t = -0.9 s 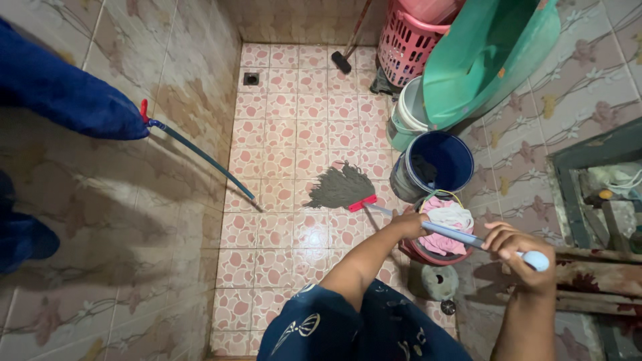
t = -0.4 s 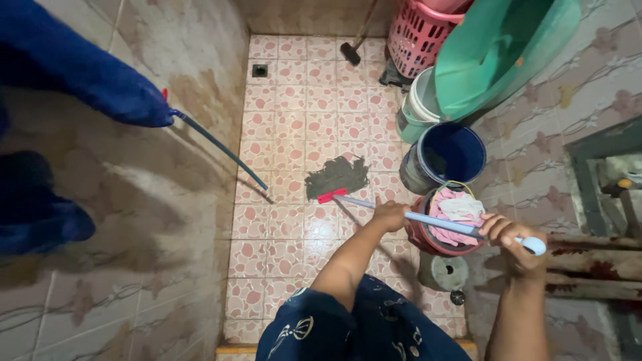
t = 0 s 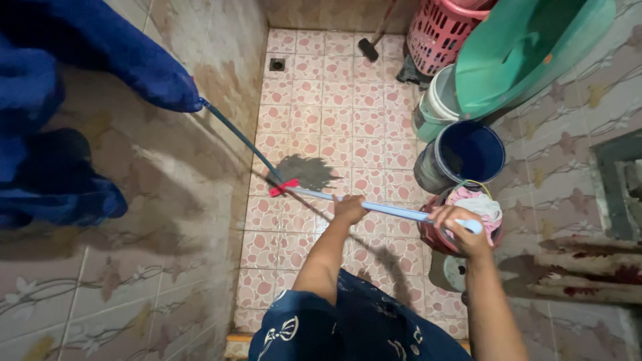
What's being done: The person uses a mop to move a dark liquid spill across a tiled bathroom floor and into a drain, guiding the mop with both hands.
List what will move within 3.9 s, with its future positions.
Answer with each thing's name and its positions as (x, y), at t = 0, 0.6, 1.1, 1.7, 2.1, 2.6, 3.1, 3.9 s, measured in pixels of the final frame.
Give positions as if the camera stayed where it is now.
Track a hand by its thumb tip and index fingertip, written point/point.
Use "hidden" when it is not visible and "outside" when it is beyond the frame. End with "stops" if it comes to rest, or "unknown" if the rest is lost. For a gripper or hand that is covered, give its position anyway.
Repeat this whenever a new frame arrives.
string mop with light blue handle: (346, 202) (339, 214) (406, 208) (451, 230) (413, 216) (368, 190) (394, 186) (473, 170)
left hand: (373, 210)/(364, 205) (371, 224)/(355, 206) (425, 230)/(415, 208) (455, 257)/(454, 247) (430, 239)/(425, 225) (382, 202)/(375, 192) (408, 199)/(400, 187) (470, 195)/(473, 179)
right hand: (447, 222)/(445, 228) (437, 243)/(438, 250) (490, 275)/(494, 282) (536, 315)/(528, 320) (514, 288)/(505, 293) (449, 237)/(450, 241) (494, 217)/(494, 223) (556, 234)/(555, 241)

